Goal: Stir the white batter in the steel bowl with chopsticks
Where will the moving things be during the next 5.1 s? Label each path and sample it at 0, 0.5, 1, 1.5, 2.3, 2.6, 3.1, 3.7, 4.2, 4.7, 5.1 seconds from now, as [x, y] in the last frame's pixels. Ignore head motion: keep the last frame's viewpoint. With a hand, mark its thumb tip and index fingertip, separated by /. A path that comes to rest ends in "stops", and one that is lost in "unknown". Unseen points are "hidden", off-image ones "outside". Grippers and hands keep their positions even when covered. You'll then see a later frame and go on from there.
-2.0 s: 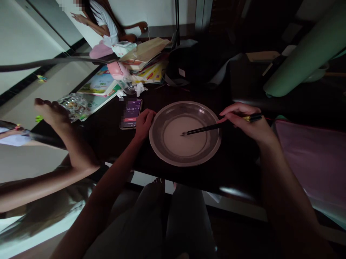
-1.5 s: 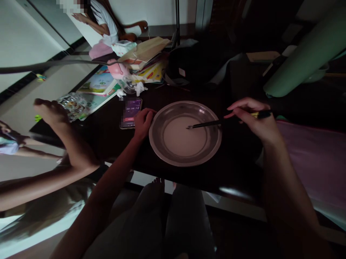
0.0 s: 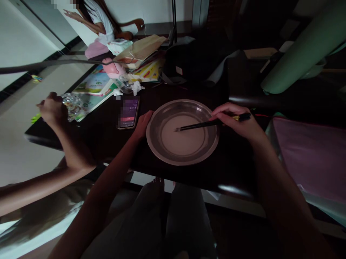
pair of black chopsticks: [213, 123] [222, 120] [232, 121] [229, 125] [228, 125] [227, 120] [228, 125] [211, 123] [221, 121] [232, 123] [231, 121]
right hand: [217, 114]/[214, 116] [224, 110]/[220, 110] [231, 106]/[226, 107] [227, 109]/[222, 111] [225, 111]/[222, 112] [227, 108]/[223, 108] [226, 111]/[221, 112] [215, 116]/[212, 117] [222, 111]/[219, 111] [230, 108]/[225, 107] [230, 107]/[227, 108]

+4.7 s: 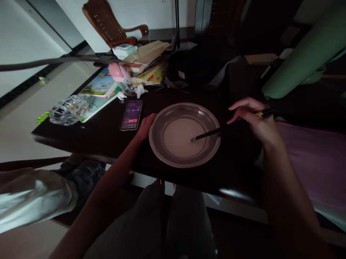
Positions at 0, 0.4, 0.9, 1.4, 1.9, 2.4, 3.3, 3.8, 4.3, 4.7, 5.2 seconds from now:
pair of black chopsticks: [233, 126] [232, 124] [230, 128] [218, 129] [212, 129] [218, 125] [221, 123] [231, 124] [233, 124] [229, 124] [218, 132]
right hand: [231, 111]/[226, 111] [231, 110]/[228, 111] [228, 113]/[224, 114] [220, 118]/[217, 117] [216, 120]/[213, 121] [220, 116]/[217, 117] [223, 114]/[220, 114] [231, 110]/[226, 109] [236, 107]/[230, 105] [232, 106]/[228, 105] [224, 112]/[220, 113]

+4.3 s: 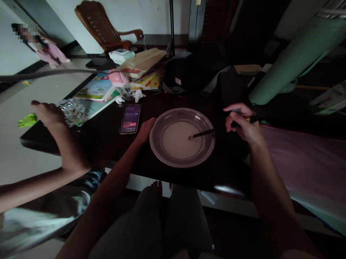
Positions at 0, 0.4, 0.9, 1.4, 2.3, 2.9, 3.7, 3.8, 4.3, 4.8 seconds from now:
pair of black chopsticks: [225, 128] [222, 128] [213, 135] [204, 133] [207, 131] [209, 137] [206, 136] [207, 130] [217, 132] [211, 137]
right hand: [227, 114]/[223, 112] [225, 113]/[221, 112] [218, 117]/[214, 118] [211, 122]/[210, 122] [215, 119]/[212, 121] [214, 120]/[210, 123] [211, 122]/[208, 123] [213, 120]/[210, 121] [220, 117]/[215, 118] [214, 121]/[211, 122]

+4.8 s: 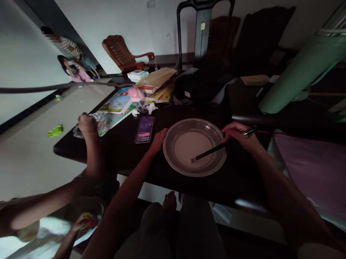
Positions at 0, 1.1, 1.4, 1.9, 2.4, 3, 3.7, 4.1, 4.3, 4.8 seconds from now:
pair of black chopsticks: [223, 145] [232, 142] [231, 135] [232, 141] [220, 143] [229, 137] [221, 137] [219, 140] [227, 142] [218, 142]
right hand: [226, 129]/[222, 131] [233, 125]/[227, 126] [233, 124]/[228, 124] [233, 125]/[228, 126] [225, 130]/[221, 132] [231, 125]/[226, 126] [226, 128]/[223, 129] [224, 129]/[221, 130] [229, 127]/[225, 129] [223, 131]/[221, 132]

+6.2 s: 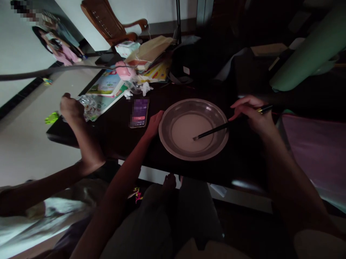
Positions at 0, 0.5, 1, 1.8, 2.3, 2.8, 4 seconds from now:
pair of black chopsticks: [234, 123] [224, 123] [236, 118] [234, 120] [221, 125] [221, 121] [224, 120]
right hand: [234, 107]/[230, 108] [227, 111]/[225, 111] [238, 105]/[233, 106] [234, 105]/[230, 106] [227, 111]/[224, 113] [226, 111]/[223, 112] [229, 109]/[225, 110]

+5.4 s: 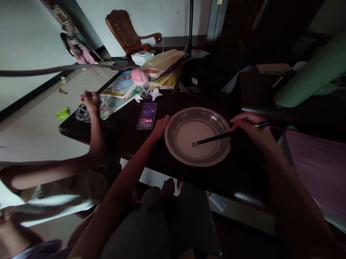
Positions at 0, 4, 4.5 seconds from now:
pair of black chopsticks: [231, 134] [240, 129] [228, 130]
right hand: [235, 120]/[230, 121] [241, 115]/[236, 116] [236, 117]/[232, 119]

